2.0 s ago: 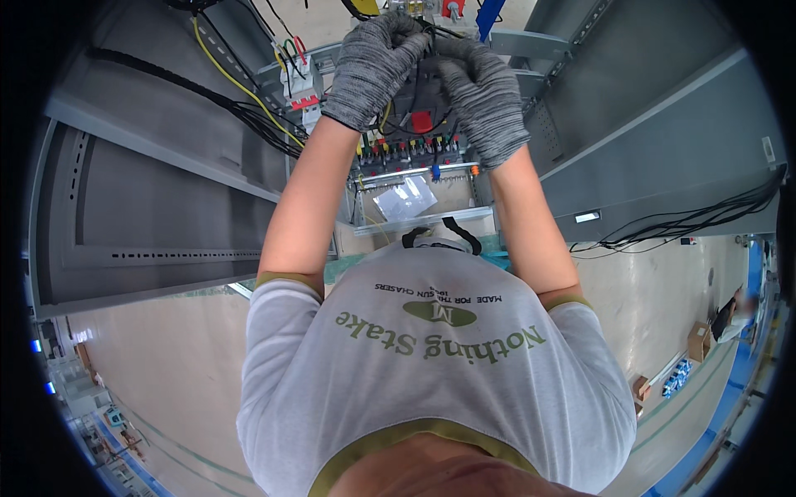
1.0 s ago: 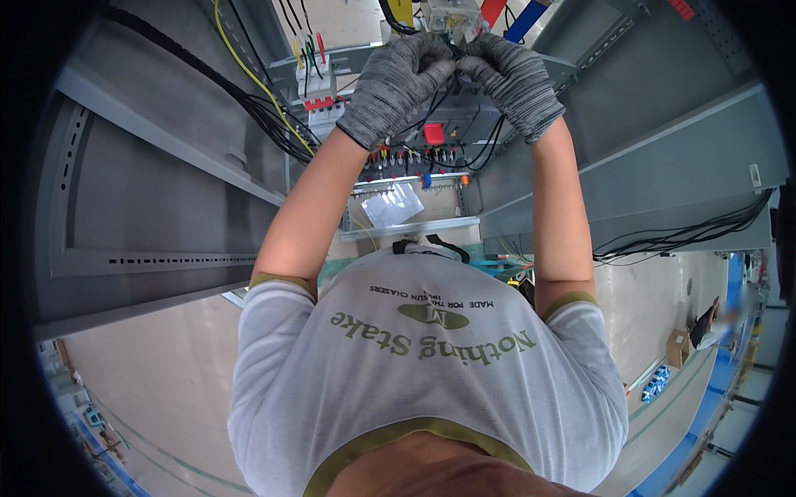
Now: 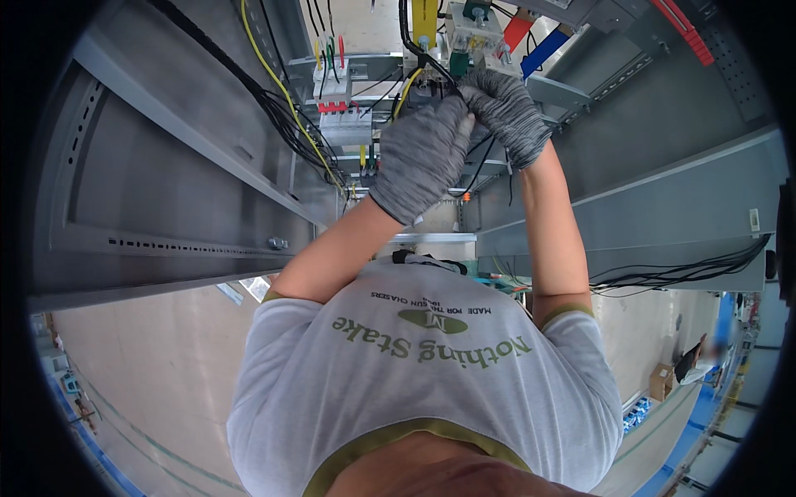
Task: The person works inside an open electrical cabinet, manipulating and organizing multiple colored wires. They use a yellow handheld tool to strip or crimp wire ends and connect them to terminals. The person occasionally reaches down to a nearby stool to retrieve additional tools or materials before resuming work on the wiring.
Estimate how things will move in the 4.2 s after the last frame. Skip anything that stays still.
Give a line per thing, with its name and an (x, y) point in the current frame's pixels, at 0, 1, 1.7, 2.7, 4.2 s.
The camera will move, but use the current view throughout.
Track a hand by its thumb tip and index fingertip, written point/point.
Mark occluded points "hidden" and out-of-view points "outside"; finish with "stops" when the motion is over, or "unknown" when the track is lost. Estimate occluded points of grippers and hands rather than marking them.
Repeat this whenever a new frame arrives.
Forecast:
left hand: (467, 120)/(459, 107) (455, 100)/(447, 80) (445, 96)/(452, 79) (489, 141)/(466, 103) (436, 99)/(438, 87)
right hand: (460, 90)/(458, 84) (464, 93)/(462, 86) (468, 88)/(470, 85) (457, 107)/(460, 81) (466, 87)/(462, 80)

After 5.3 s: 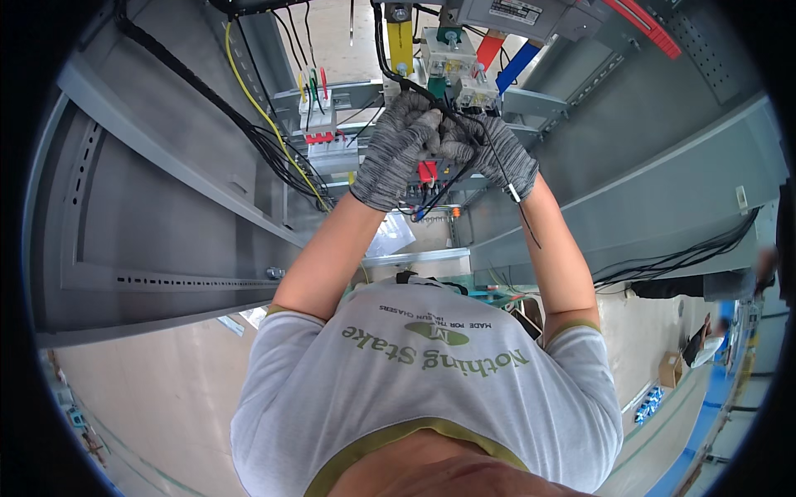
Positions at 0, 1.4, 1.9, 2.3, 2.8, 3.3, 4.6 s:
black wire bundle with loose ends: (445, 111) (429, 117) (421, 122) (414, 123) (428, 112) (458, 115) (484, 99)
left hand: (439, 113)/(437, 115) (414, 142)/(417, 127) (423, 146)/(418, 144) (438, 147)/(427, 140) (421, 131)/(433, 115) (429, 125)/(448, 108) (471, 109)/(473, 97)
right hand: (443, 146)/(441, 129) (438, 123)/(435, 121) (432, 126)/(426, 121) (421, 143)/(421, 124) (436, 117)/(426, 124) (471, 133)/(478, 115) (497, 93)/(498, 89)

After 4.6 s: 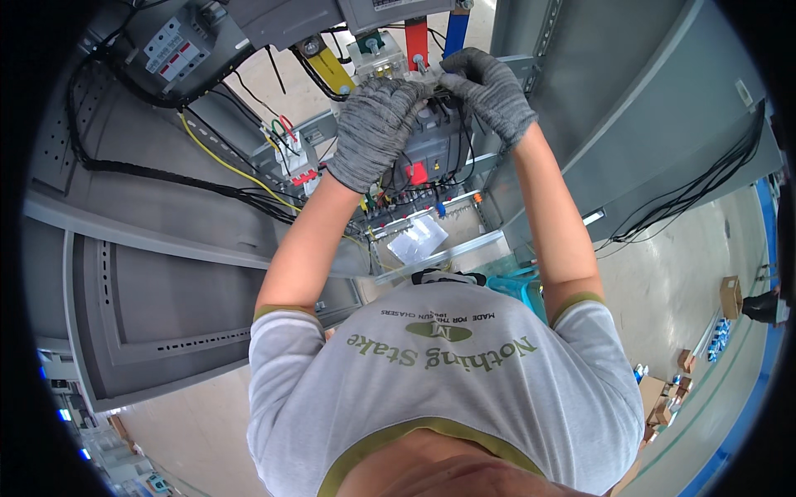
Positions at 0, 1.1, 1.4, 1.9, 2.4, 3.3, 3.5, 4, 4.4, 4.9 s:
left hand: (422, 104)/(420, 91) (427, 97)/(420, 83) (426, 92)/(424, 82) (428, 92)/(428, 80) (437, 100)/(429, 86) (433, 104)/(429, 87) (435, 100)/(434, 85) (433, 85)/(430, 75) (433, 79)/(434, 69) (421, 94)/(432, 74)
right hand: (443, 78)/(445, 73) (440, 81)/(434, 82) (452, 109)/(445, 94) (440, 104)/(433, 98) (458, 88)/(447, 91) (453, 90)/(443, 93) (453, 89)/(439, 100) (455, 103)/(445, 88) (432, 88)/(425, 84) (434, 101)/(438, 95)

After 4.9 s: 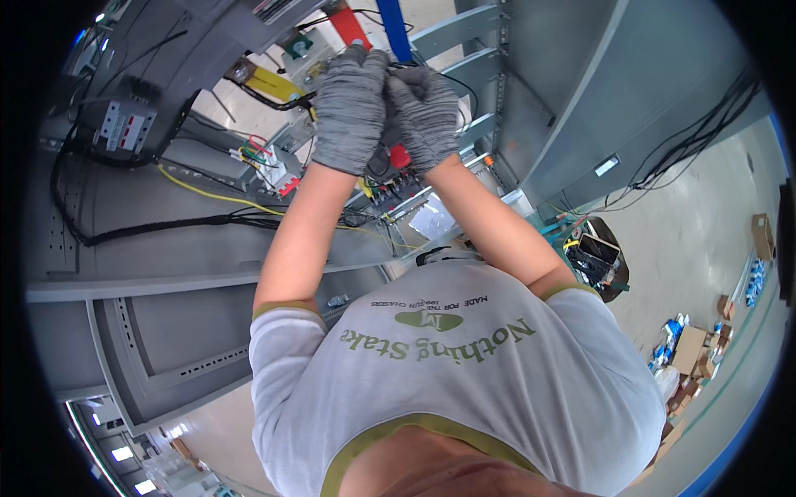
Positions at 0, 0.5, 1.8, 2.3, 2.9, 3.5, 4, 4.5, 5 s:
black wire bundle with loose ends: (391, 66) (394, 75) (391, 68) (337, 90) (332, 84) stops
left hand: (373, 77)/(379, 54) (389, 77)/(388, 60) (387, 67)/(384, 52) (287, 121)/(281, 106) (305, 102)/(289, 102) (295, 107)/(288, 91) (301, 101)/(275, 100) (283, 107)/(282, 102) (296, 95)/(301, 98)
right hand: (387, 81)/(391, 74) (405, 67)/(403, 73) (401, 60)/(402, 56) (389, 53)/(390, 49) (355, 70)/(366, 52) (367, 54)/(366, 39) (364, 56)/(364, 42) stops

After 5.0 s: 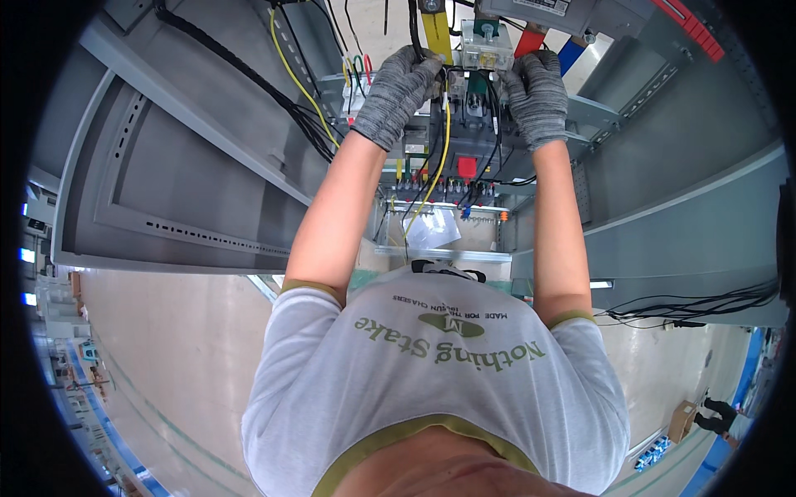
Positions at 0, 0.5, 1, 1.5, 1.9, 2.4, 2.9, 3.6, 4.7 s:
black wire bundle with loose ends: (468, 70) (466, 65) (462, 65) (464, 69) (450, 70) (449, 71) (442, 69) (440, 63) (450, 66)
left hand: (443, 57)/(441, 62) (430, 58)/(418, 64) (410, 74)/(400, 67) (464, 104)/(464, 96) (450, 99)/(456, 88) (446, 88)/(445, 87) (445, 90)/(453, 97) (416, 61)/(416, 53) (441, 63)/(438, 53)
right hand: (509, 74)/(518, 68) (504, 74)/(513, 67) (501, 71)/(515, 66) (476, 72)/(470, 54) (468, 71)/(458, 60) (463, 67)/(458, 54) (453, 65)/(450, 51) (464, 63)/(455, 49) (468, 68)/(460, 54)

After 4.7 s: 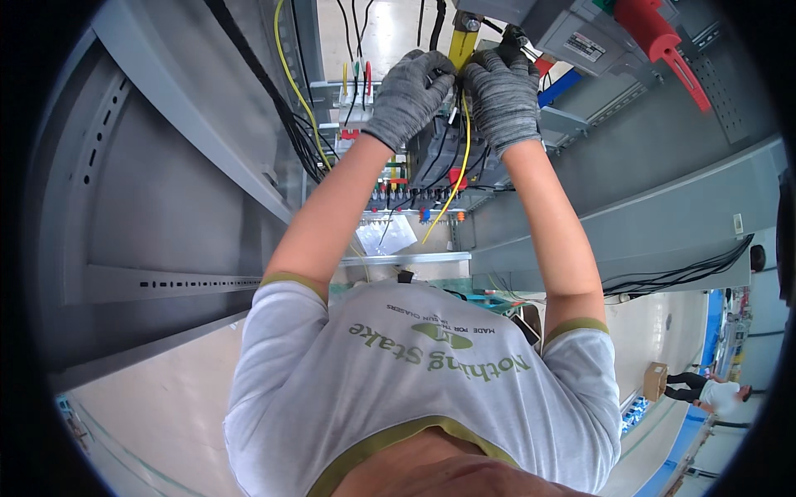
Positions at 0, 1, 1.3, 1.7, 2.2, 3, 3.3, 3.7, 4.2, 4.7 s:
black wire bundle with loose ends: (458, 81) (451, 79) (455, 77) (492, 89) (480, 113) (483, 99) (485, 84) (491, 91) (496, 91) (499, 94)
left hand: (449, 77)/(445, 66) (441, 74)/(431, 72) (440, 77)/(424, 67) (465, 75)/(460, 65) (465, 70)/(457, 55) (442, 67)/(433, 51) (449, 72)/(440, 55) (467, 76)/(460, 61) (476, 79)/(470, 64) (479, 82)/(474, 67)
right hand: (476, 84)/(470, 70) (470, 85)/(468, 68) (472, 80)/(471, 68) (542, 95)/(550, 83) (523, 86)/(524, 79) (530, 102)/(542, 96) (524, 108)/(529, 106) (528, 91)/(529, 85) (531, 91)/(535, 86) (530, 85)/(537, 79)

